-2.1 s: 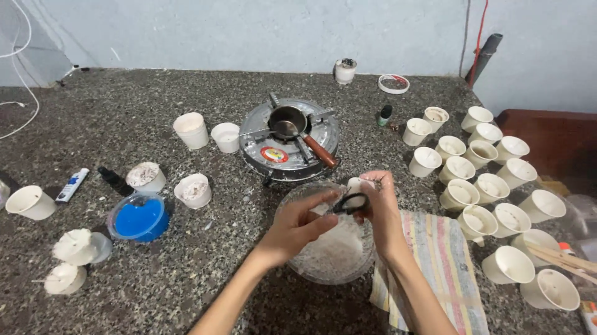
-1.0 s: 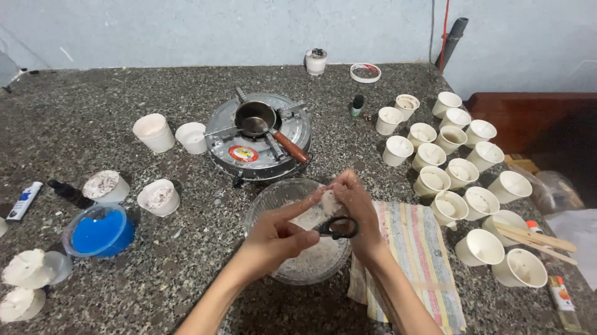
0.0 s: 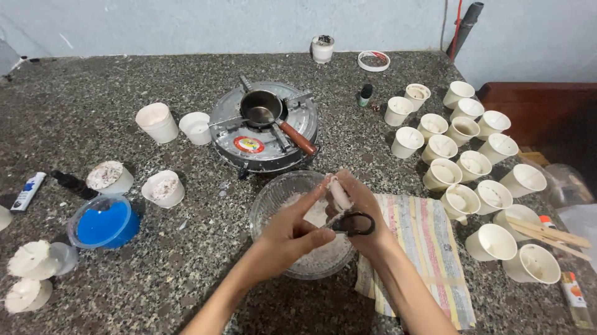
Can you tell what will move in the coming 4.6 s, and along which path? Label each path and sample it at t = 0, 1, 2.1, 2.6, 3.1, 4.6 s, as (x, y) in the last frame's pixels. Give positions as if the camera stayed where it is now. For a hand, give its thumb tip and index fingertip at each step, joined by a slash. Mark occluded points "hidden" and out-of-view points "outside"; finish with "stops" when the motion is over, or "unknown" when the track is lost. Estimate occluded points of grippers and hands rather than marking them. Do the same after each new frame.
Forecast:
black-handled scissors: (336, 226) (331, 219) (330, 209) (335, 216) (337, 218) (329, 208)
left hand: (333, 233)/(330, 179) (325, 230)/(329, 182) (323, 215)/(324, 184) (328, 223)/(325, 183) (329, 225)/(328, 187) (324, 218)/(324, 191)
right hand: (340, 175)/(341, 190) (346, 174)/(339, 196) (329, 191)/(337, 203) (330, 188)/(326, 193) (336, 180)/(331, 194) (328, 187)/(329, 199)

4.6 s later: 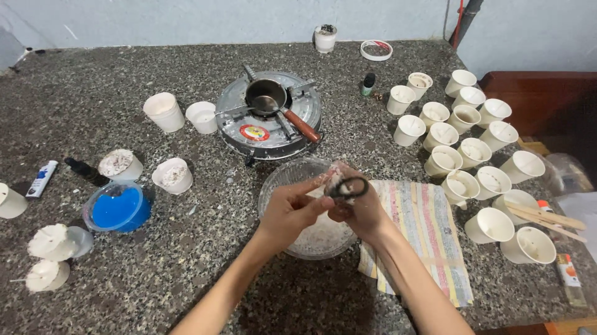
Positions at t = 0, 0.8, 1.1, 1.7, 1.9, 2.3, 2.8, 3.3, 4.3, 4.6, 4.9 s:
black-handled scissors: (334, 193) (333, 195) (343, 211) (329, 190) (333, 196) (334, 199) (327, 192) (320, 194) (301, 187) (304, 198) (304, 207)
white wax chunk: (338, 181) (340, 185) (346, 182) (335, 177) (336, 179) (341, 180) (342, 175) (349, 177) (356, 183) (358, 180) (363, 178)
left hand: (329, 202)/(329, 176) (327, 205)/(331, 180) (342, 215)/(337, 174) (325, 197)/(325, 166) (330, 200)/(334, 174) (332, 202)/(335, 166) (324, 194)/(329, 168) (328, 201)/(317, 158) (294, 192)/(288, 151) (294, 198)/(260, 157) (294, 192)/(274, 166)
right hand: (333, 173)/(334, 185) (346, 171)/(339, 180) (351, 169)/(340, 159) (348, 166)/(343, 161) (356, 158)/(347, 180) (356, 165)/(347, 177) (362, 157)/(350, 174) (369, 160)/(359, 176) (380, 174)/(390, 148) (375, 175)/(405, 148) (381, 179)/(420, 151)

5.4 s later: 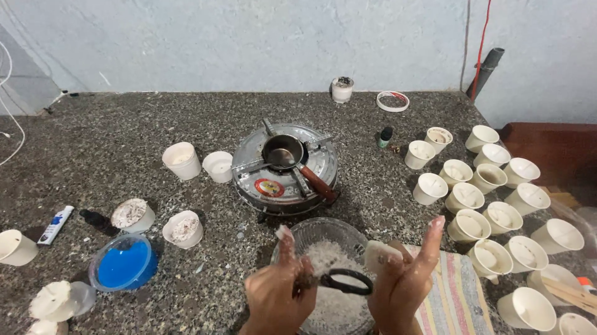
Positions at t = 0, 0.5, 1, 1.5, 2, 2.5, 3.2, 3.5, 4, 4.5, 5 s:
black-handled scissors: (325, 280) (325, 280) (326, 294) (353, 287) (357, 288) (347, 276) (353, 292) (350, 287) (353, 293) (340, 264) (351, 296)
white wax chunk: (381, 256) (377, 258) (376, 258) (370, 248) (364, 243) (358, 251) (362, 253) (357, 256) (360, 249) (357, 258) (351, 255)
left hand: (304, 264)/(286, 231) (309, 269)/(285, 228) (312, 270)/(298, 241) (351, 291)/(350, 231) (357, 299)/(348, 235) (348, 289)/(347, 237) (354, 301)/(353, 238) (347, 294)/(350, 245) (353, 302)/(349, 239) (337, 273)/(338, 246) (352, 306)/(352, 243)
right hand: (400, 257)/(441, 226) (394, 258)/(432, 226) (394, 253)/(416, 217) (373, 237)/(369, 244) (363, 211)/(360, 236) (354, 221)/(358, 248) (361, 221)/(356, 242) (353, 228)/(356, 254) (353, 219)/(355, 243) (348, 239)/(353, 260) (352, 240)/(333, 247)

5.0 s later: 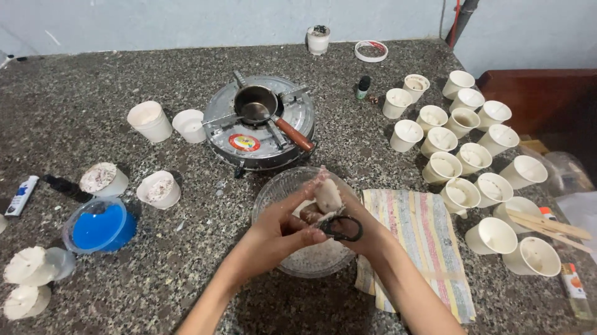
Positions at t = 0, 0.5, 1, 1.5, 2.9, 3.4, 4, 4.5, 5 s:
black-handled scissors: (326, 227) (322, 217) (314, 206) (320, 214) (315, 202) (319, 211) (325, 217) stops
left hand: (326, 235)/(326, 180) (322, 223)/(322, 181) (310, 214)/(318, 186) (318, 222)/(316, 185) (313, 209)/(314, 187) (316, 216)/(316, 189) (322, 225)/(316, 186) (325, 225)/(321, 180) (324, 226)/(322, 182)
right hand: (328, 181)/(310, 190) (316, 183)/(314, 198) (309, 213)/(318, 205) (316, 196)/(321, 201) (323, 183)/(318, 197) (329, 184)/(318, 173) (334, 177)/(335, 172) (343, 157)/(326, 175) (339, 161)/(328, 179)

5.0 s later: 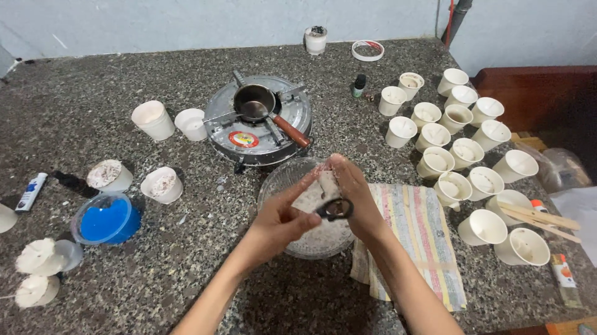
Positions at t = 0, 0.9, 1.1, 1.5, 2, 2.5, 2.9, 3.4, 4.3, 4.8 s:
black-handled scissors: (321, 211) (327, 214) (320, 212) (314, 201) (314, 195) (287, 197) (297, 187) (301, 193) (328, 211) (313, 196)
white wax chunk: (328, 183) (328, 187) (324, 188) (326, 191) (327, 195) (325, 190) (341, 173) (338, 172) (333, 176) (330, 185)
left hand: (319, 219)/(317, 177) (326, 220)/(318, 168) (320, 217)/(312, 177) (313, 208)/(313, 181) (307, 202)/(308, 182) (280, 187)/(311, 187) (293, 193)/(305, 191) (300, 195)/(314, 172) (328, 219)/(319, 166) (312, 206)/(315, 183)
right hand: (334, 157)/(323, 174) (315, 173)/(319, 190) (304, 199)/(306, 187) (307, 193)/(309, 188) (307, 189)/(310, 195) (324, 163)/(317, 182) (343, 148)/(345, 168) (339, 155)/(326, 165) (342, 165)/(329, 163) (330, 163)/(327, 179)

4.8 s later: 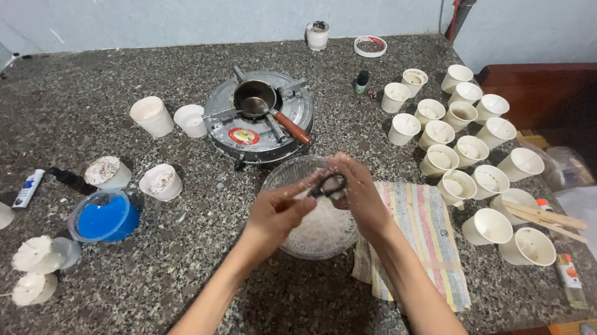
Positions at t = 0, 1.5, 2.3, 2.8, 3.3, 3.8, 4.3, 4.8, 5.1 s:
black-handled scissors: (315, 192) (313, 187) (295, 177) (297, 173) (269, 175) (283, 211) (288, 189) (288, 176) (278, 180)
white wax chunk: (333, 181) (326, 172) (321, 171) (315, 172) (322, 163) (319, 187) (330, 179) (325, 168) (319, 155)
left hand: (315, 202)/(317, 179) (308, 190)/(322, 168) (298, 181)/(304, 158) (291, 183)/(294, 156) (279, 183)/(284, 154) (296, 190)/(306, 180) (307, 191)/(306, 178) (301, 187)/(298, 172) (286, 163)/(300, 162)
right hand: (333, 158)/(330, 175) (336, 160)/(334, 178) (315, 166)/(326, 170) (306, 177)/(316, 171) (314, 165)/(326, 159) (313, 189)/(322, 181) (324, 180)/(333, 172) (319, 174)/(327, 162) (320, 148)/(319, 146)

